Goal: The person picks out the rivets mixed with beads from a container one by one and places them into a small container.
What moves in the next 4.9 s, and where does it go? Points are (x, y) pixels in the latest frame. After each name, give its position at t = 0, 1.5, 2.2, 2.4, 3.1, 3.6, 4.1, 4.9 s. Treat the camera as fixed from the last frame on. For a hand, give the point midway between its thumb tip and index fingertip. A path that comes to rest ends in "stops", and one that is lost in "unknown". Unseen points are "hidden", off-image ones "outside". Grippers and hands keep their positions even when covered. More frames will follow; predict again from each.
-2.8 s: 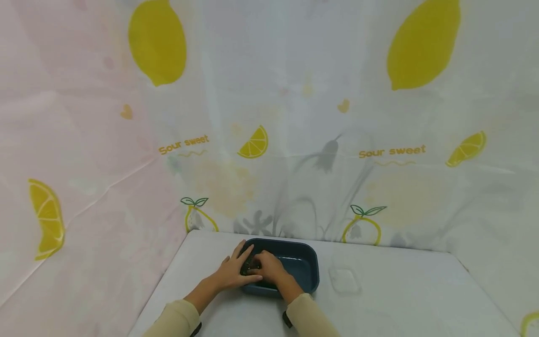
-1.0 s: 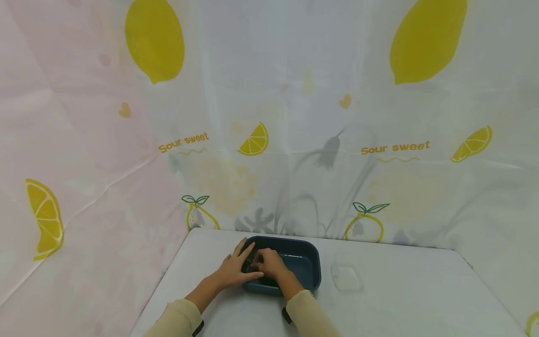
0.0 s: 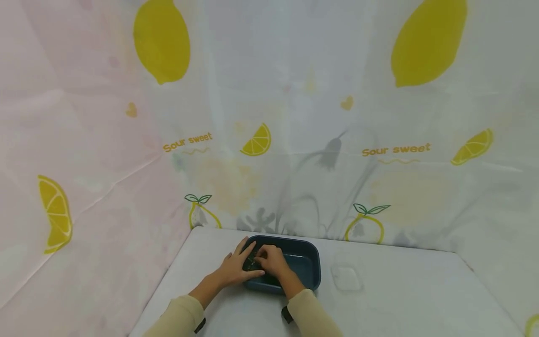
small metal rivet: (255, 258) (308, 244) (347, 250) (351, 252) (352, 257) (351, 261) (353, 262) (346, 268)
right hand: (250, 259) (303, 243) (342, 249) (348, 253) (348, 258) (348, 262) (349, 263) (343, 269)

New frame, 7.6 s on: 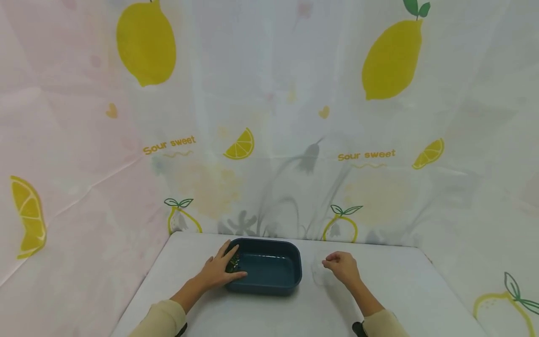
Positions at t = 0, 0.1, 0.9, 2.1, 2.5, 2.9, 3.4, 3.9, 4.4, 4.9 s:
right hand: (322, 263) (321, 263) (319, 264) (292, 245) (284, 243) (278, 243) (272, 251) (269, 250) (264, 250) (259, 252)

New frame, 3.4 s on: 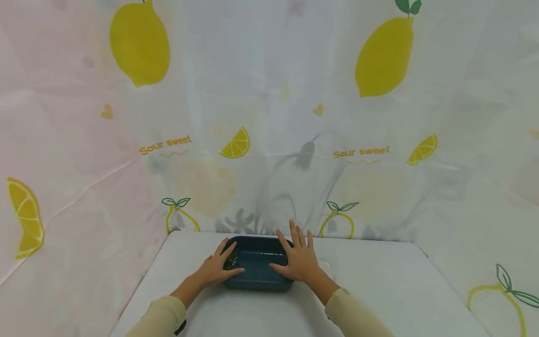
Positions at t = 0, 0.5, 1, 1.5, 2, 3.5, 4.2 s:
right hand: (269, 248) (266, 247) (261, 247) (256, 250) (251, 247) (247, 248) (239, 249)

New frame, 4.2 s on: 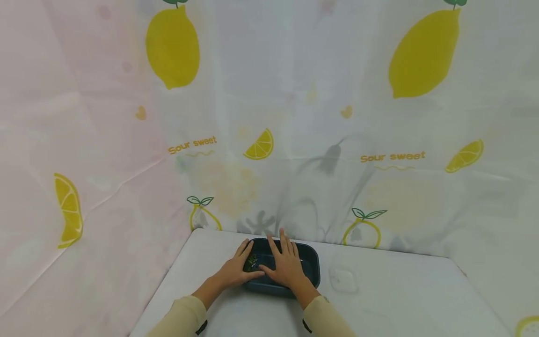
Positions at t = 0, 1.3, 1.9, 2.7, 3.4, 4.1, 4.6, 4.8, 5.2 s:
right hand: (259, 251) (253, 252) (254, 256) (253, 266) (252, 267) (254, 268) (258, 263) stops

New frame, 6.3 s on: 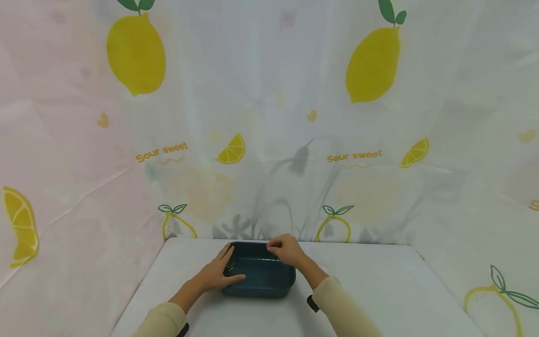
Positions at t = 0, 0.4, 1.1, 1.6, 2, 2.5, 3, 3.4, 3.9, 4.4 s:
small metal rivet: (268, 247) (281, 252) (292, 251) (294, 252) (299, 251) (312, 250) (324, 251) (325, 256) stops
right hand: (261, 250) (276, 253) (288, 253) (290, 254) (296, 253) (307, 252) (321, 253) (322, 258) (322, 261) (320, 262)

